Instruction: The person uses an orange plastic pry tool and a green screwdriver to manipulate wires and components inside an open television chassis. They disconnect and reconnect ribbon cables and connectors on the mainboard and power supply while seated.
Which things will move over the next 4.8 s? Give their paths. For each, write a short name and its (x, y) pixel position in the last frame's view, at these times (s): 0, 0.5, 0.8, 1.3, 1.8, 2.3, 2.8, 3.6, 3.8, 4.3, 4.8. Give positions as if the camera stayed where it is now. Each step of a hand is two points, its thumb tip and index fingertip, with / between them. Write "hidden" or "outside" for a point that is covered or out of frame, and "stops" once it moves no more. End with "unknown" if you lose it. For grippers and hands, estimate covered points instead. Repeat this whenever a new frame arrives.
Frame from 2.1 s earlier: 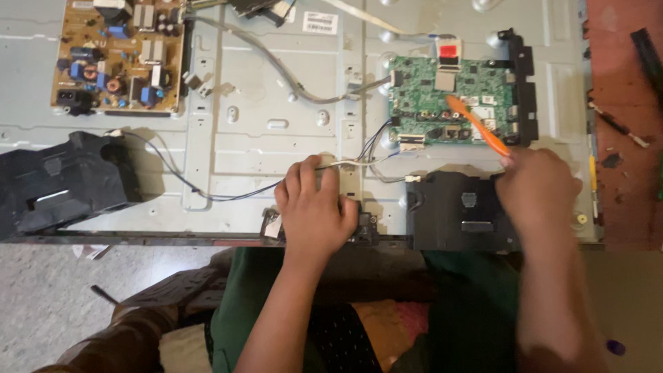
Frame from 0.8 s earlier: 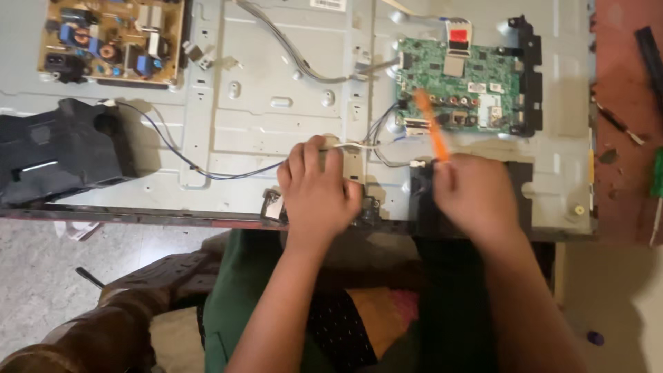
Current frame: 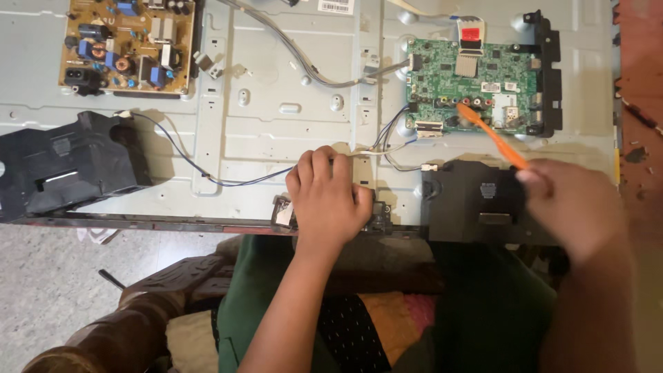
orange toothbrush: (498, 142) (499, 133) (505, 131) (518, 137) (426, 215) (384, 239) (373, 240) (397, 234) (392, 272) (393, 208) (389, 219)
left hand: (356, 185)/(344, 162) (357, 184)/(342, 165) (359, 180)/(345, 167) (356, 176)/(348, 157) (347, 180)/(348, 163) (344, 190)/(349, 165) (343, 183)/(349, 167) (352, 186)/(353, 171) (352, 199)/(344, 169) (370, 210)/(370, 170) (367, 221)/(366, 181)
right hand: (529, 173)/(531, 168) (533, 152)/(525, 137) (542, 149)/(541, 139) (543, 162)/(550, 149) (451, 264)/(438, 263) (398, 234)/(381, 240) (383, 226)/(373, 237) (398, 259)/(406, 267) (406, 207)/(413, 218) (392, 242)/(396, 249) (397, 251)/(404, 254)

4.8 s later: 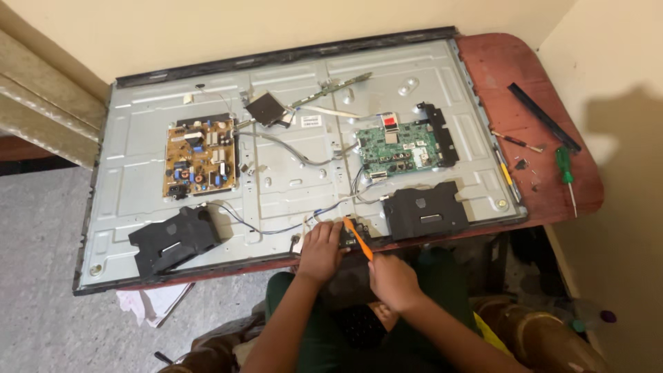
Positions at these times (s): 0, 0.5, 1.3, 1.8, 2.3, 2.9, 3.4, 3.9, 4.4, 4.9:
orange toothbrush: (363, 243) (366, 236) (364, 238) (384, 244) (384, 253) (339, 273) (345, 268) (346, 266) (354, 264) (374, 252)
left hand: (349, 250)/(341, 221) (351, 254)/(339, 221) (346, 254)/(338, 221) (348, 254)/(339, 221) (352, 252)/(338, 223) (335, 250)/(331, 233) (327, 249)/(324, 236) (333, 253)/(330, 230) (312, 248)/(300, 224) (312, 294)/(314, 286)
right hand: (372, 264)/(380, 267) (375, 257)/(383, 260) (369, 256)/(371, 257) (385, 262)/(391, 268) (388, 274)/(393, 283) (359, 276)/(361, 297) (348, 268)/(353, 286) (360, 277)/(364, 297) (357, 263)/(359, 284) (374, 256)/(373, 275)

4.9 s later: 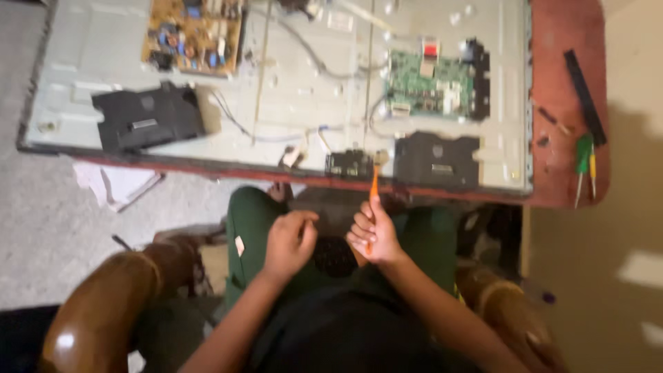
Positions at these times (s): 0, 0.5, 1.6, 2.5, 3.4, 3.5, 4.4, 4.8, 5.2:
orange toothbrush: (374, 195) (341, 218) (386, 108) (401, 84) (338, 151) (321, 152) (321, 185) (336, 187) (345, 167)
small black wired module: (291, 157) (291, 157) (291, 157) (286, 158) (282, 117) (284, 117) (294, 141) (319, 157) (309, 149)
left hand: (306, 224)/(310, 217) (296, 221)/(299, 213) (354, 172)/(345, 146) (303, 122)/(304, 120) (290, 95)/(281, 96) (292, 75)/(290, 86) (291, 128)/(285, 100) (311, 158)/(307, 125) (304, 151)/(292, 125)
right hand: (372, 198)/(367, 217) (355, 231)/(343, 236) (406, 128)/(405, 122) (419, 110)/(412, 103) (345, 170)/(343, 174) (334, 172)/(330, 171) (332, 211)/(327, 208) (336, 214)/(338, 207) (345, 194)/(349, 186)

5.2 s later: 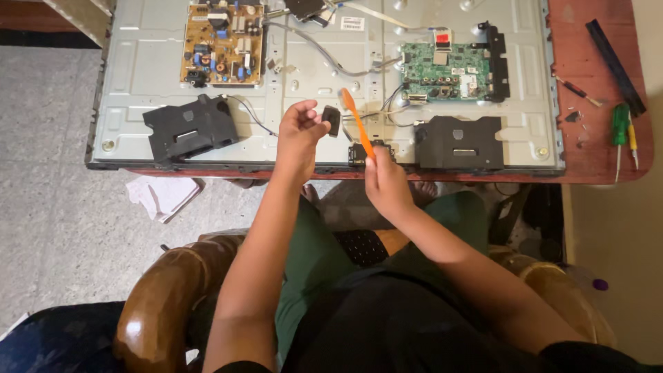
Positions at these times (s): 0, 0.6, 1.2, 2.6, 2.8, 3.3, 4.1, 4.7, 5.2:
orange toothbrush: (363, 133) (370, 126) (450, 132) (469, 134) (455, 131) stops
small black wired module: (330, 121) (328, 119) (307, 147) (285, 118) stops
white flat ribbon cable: (381, 17) (381, 17) (381, 17) (381, 17) (381, 17) (381, 17) (395, 32) (388, 25) (382, 32)
left hand: (327, 125)/(315, 102) (318, 124)/(305, 101) (304, 136)/(299, 114) (424, 108)/(422, 105) (424, 108)/(420, 104) (428, 104)/(424, 97) (423, 100)/(417, 96) (422, 95)/(416, 93) (423, 102)/(419, 94)
right hand: (367, 163)/(371, 155) (380, 153)/(382, 146) (462, 151)/(465, 145) (480, 122)/(487, 106) (470, 105)/(473, 99) (457, 47)/(465, 46) (451, 40)/(455, 34) (435, 39)/(444, 18) (325, 39)/(331, 35)

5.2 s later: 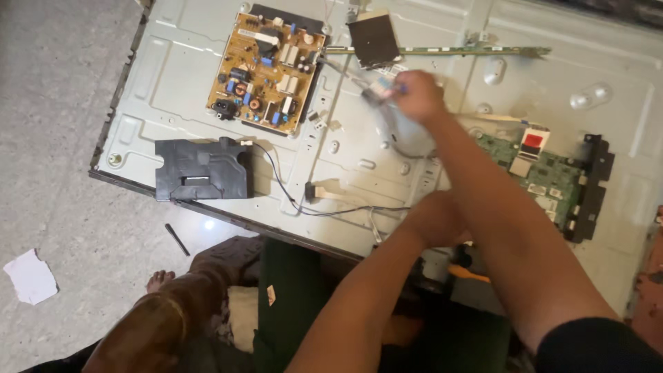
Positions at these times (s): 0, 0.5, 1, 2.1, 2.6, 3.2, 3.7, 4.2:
white flat ribbon cable: (456, 112) (536, 109) outside (555, 180) (513, 260) (494, 231) (456, 121) (498, 159)
left hand: (474, 227)/(474, 214) (478, 224)/(473, 215) (471, 214)/(462, 211) (472, 200)/(464, 191) (480, 204)/(470, 196) (473, 207)/(463, 201) (459, 210)/(454, 201) (238, 108)/(234, 108)
right hand: (386, 96)/(395, 91) (554, 90)/(524, 128) outside/(607, 172) (621, 151)/(584, 173) (537, 265)/(554, 245) (531, 209)/(531, 208) (481, 106)/(475, 117) (526, 167)/(522, 185)

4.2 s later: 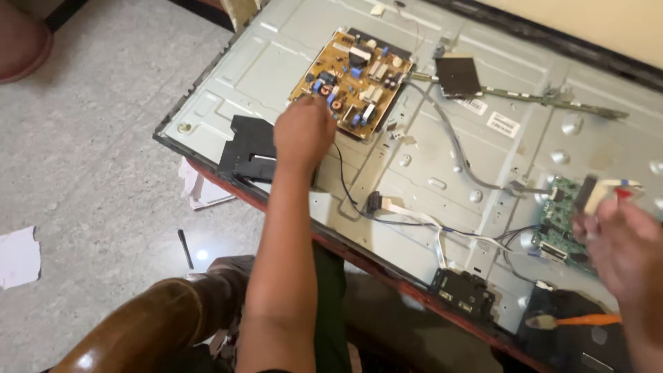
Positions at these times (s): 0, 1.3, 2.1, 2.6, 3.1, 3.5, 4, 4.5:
small black wired module: (374, 203) (369, 210) (464, 186) (470, 221) (474, 219) (465, 219) (404, 169) (393, 162)
white flat ribbon cable: (604, 193) (608, 227) (567, 223) (576, 229) (578, 230) (580, 227) (545, 211) (512, 196)
left hand: (333, 110)/(327, 111) (366, 224)/(370, 196) (448, 187)/(471, 173) (459, 210)/(487, 207) (470, 231)/(483, 207) (458, 226)/(475, 204) (423, 167)/(420, 139) (387, 148)/(381, 108)
right hand: (612, 217)/(606, 236) (638, 251)/(625, 268) (549, 242)/(547, 252) (530, 248)/(541, 251) (519, 248)/(539, 260) (529, 247)/(538, 243) (570, 247)/(583, 229) (561, 303)/(580, 266)

